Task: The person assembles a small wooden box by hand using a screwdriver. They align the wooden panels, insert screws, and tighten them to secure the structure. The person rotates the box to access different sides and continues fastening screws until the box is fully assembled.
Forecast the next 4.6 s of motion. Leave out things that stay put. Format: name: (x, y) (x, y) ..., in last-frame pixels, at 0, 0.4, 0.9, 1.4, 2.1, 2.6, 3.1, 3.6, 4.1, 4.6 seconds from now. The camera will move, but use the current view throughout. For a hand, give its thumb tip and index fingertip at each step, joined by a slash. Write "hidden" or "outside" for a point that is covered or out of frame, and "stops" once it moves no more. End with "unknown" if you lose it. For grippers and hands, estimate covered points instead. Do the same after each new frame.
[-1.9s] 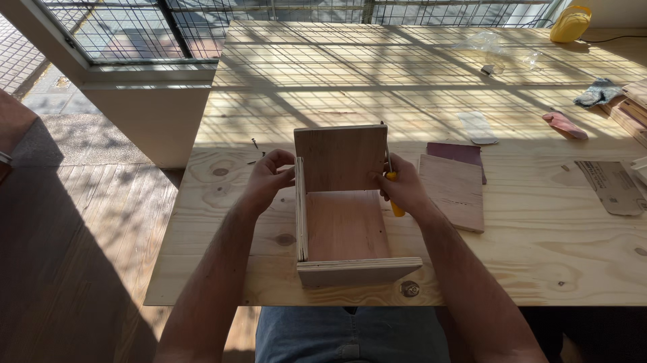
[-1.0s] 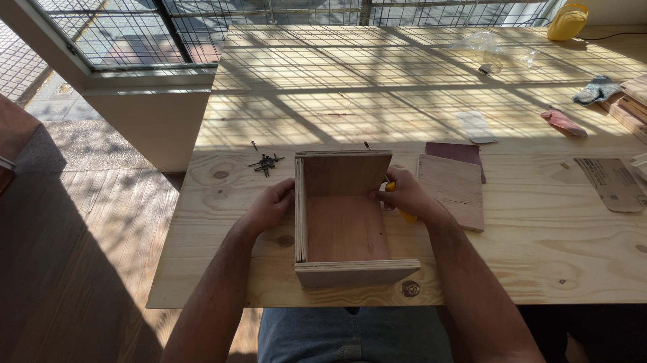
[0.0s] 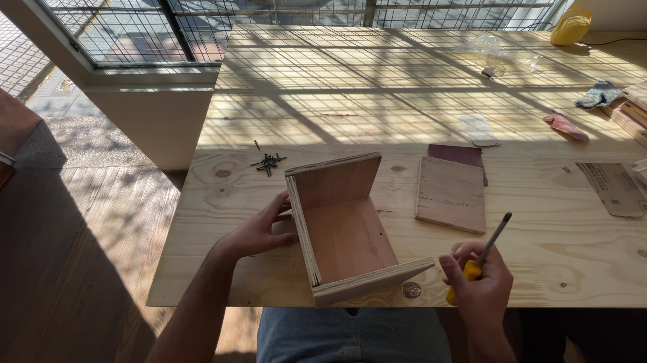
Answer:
partly assembled plywood box: (344, 244) (349, 257) (357, 252) (358, 258) (349, 243) (367, 231) (376, 233) (378, 234) (377, 251) (366, 203)
square plywood panel with holes: (336, 182) (321, 201) (312, 210) (320, 204) (305, 219) (404, 194) (408, 180) (405, 179) (385, 193) (373, 147)
yellow-handled screwdriver: (477, 263) (434, 291) (437, 265) (449, 267) (423, 240) (402, 314) (427, 293) (437, 288) (465, 170) (433, 135)
left hand: (299, 239)/(302, 193) (286, 253)/(299, 239) (302, 275)/(292, 270) (295, 255)/(299, 229) (305, 285)/(288, 278) (360, 322)/(327, 285) (325, 281)/(313, 209) (330, 281)/(326, 269) (332, 220)/(321, 186) (324, 168)/(340, 156)
right hand: (443, 255)/(458, 257) (399, 296)/(440, 259) (414, 276)/(417, 228) (409, 290)/(432, 250) (402, 247)/(398, 222) (358, 319)/(371, 265) (399, 295)/(392, 276) (409, 287)/(415, 270) (441, 158)/(448, 169) (410, 117)/(406, 124)

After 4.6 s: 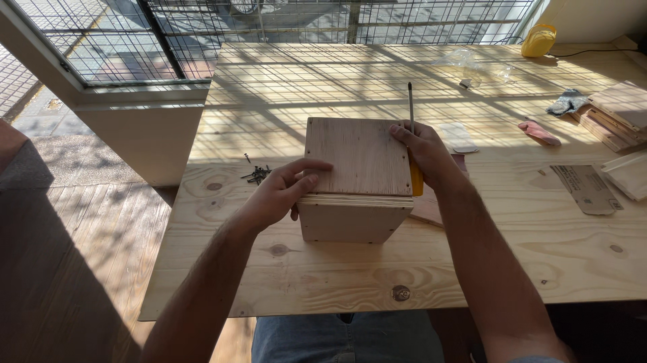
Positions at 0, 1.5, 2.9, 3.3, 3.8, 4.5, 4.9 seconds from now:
partly assembled plywood box: (354, 210) (349, 210) (340, 221) (271, 244) (234, 252) (259, 240) (326, 220)
square plywood panel with holes: (358, 156) (351, 157) (330, 170) (256, 193) (213, 202) (235, 191) (311, 171)
yellow-handled screwdriver: (413, 143) (401, 171) hidden (381, 196) (386, 202) stops
black screw: hidden hidden hidden hidden (267, 169) (295, 152) (393, 204)
left hand: (312, 177)/(327, 166) (341, 213)/(326, 188) (333, 227)/(315, 206) (258, 257)/(235, 239) (219, 265)/(192, 250) (245, 249)/(221, 235) (319, 224)/(299, 205)
right hand: (391, 127)/(388, 134) (395, 162)/(389, 132) (377, 188)/(390, 181) (336, 183)/(337, 163) (274, 175)/(265, 165) (295, 159)/(294, 152) (397, 214)/(403, 211)

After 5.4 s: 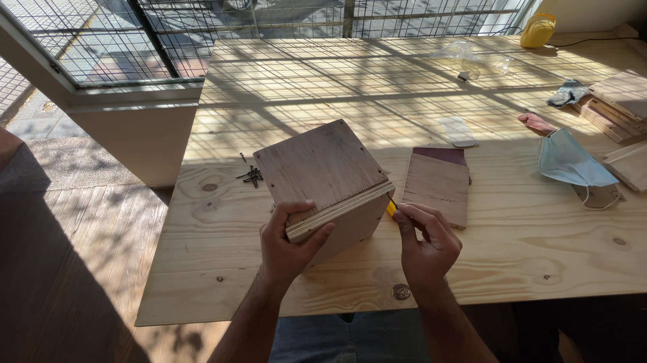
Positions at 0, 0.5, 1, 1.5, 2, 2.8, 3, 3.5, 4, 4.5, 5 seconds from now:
yellow-handled screwdriver: (389, 207) (389, 207) (389, 207) (389, 207) (389, 207) (389, 207) (389, 207) (391, 208) (458, 251) (465, 259) (465, 260)
left hand: (330, 224)/(309, 202) (331, 224)/(311, 203) (331, 223)/(311, 203) (332, 224)/(312, 204) (332, 224)/(311, 204) (333, 224)/(318, 203) (333, 224)/(318, 204) (332, 223)/(318, 204) (334, 226)/(320, 211) stops
right hand: (397, 209)/(402, 208) (400, 208)/(402, 205) (400, 202)/(400, 199) (396, 204)/(396, 210) (394, 158)/(385, 150) (378, 165)/(362, 158) (381, 163)/(366, 160) (386, 214)/(397, 201) (464, 272)/(477, 245) (472, 275)/(481, 256) (477, 273)/(484, 254)

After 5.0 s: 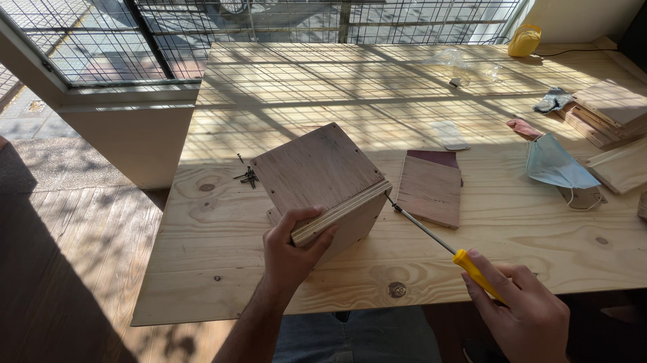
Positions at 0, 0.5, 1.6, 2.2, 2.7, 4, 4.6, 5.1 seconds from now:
yellow-handled screwdriver: (458, 256) (452, 256) (453, 252) (455, 239) (453, 239) (443, 247) stops
right hand: (469, 270)/(475, 252) (468, 274)/(469, 247) (458, 278)/(475, 260) (462, 254)/(467, 235) (461, 253)/(466, 235) (455, 242)/(446, 254) (467, 244)/(449, 256) (469, 245)/(448, 255)

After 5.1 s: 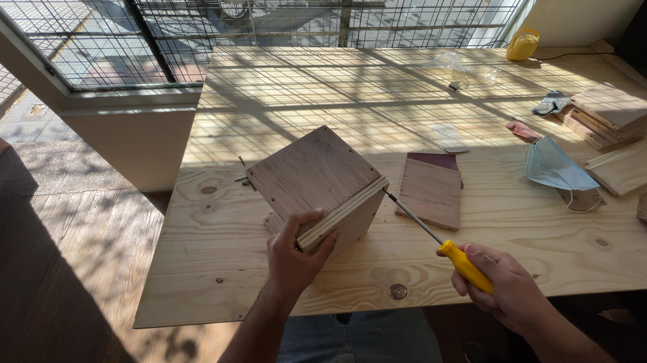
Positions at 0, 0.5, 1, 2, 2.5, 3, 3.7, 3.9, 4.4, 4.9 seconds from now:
yellow-handled screwdriver: (445, 246) (447, 242) (446, 242) (446, 244) (440, 247) (449, 255) (397, 182) stops
left hand: (335, 232)/(320, 214) (336, 232)/(320, 215) (335, 232)/(320, 215) (337, 233)/(322, 216) (336, 231)/(322, 215) (337, 231)/(322, 214) (335, 231)/(319, 210) (334, 230)/(311, 202) (335, 228)/(315, 207) (331, 248)/(309, 203)
right hand: (471, 247)/(449, 257) (465, 250)/(455, 238) (449, 267)/(470, 248) (453, 266)/(456, 250) (454, 250)/(447, 261) (444, 269)/(466, 276) (364, 210)/(359, 165) stops

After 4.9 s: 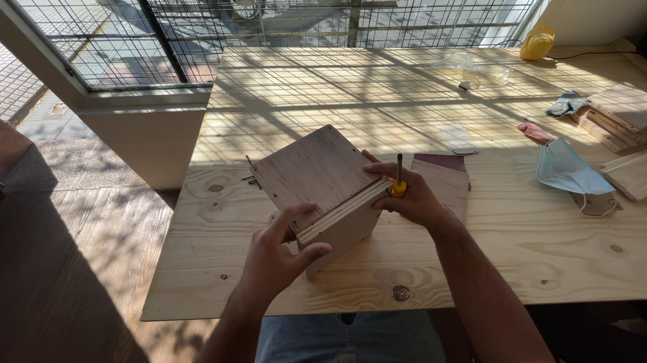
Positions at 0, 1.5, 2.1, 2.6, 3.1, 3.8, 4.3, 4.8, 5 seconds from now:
square plywood panel with holes: (317, 173) (317, 193) (316, 196) stops
yellow-handled screwdriver: (399, 184) (396, 186) (456, 230) (445, 239) (443, 242) stops
left hand: (332, 247)/(311, 203) (387, 208)/(350, 134) (376, 203)/(354, 135) (376, 202)/(353, 138) (378, 203)/(353, 137) (379, 202)/(353, 138) stops
right hand: (369, 210)/(365, 168) (364, 209)/(364, 167) (456, 251)/(459, 211) (453, 252)/(441, 222) (443, 260)/(435, 222) (456, 251)/(455, 247) (451, 263)/(443, 245) (443, 262)/(448, 253) (448, 262)/(451, 251)

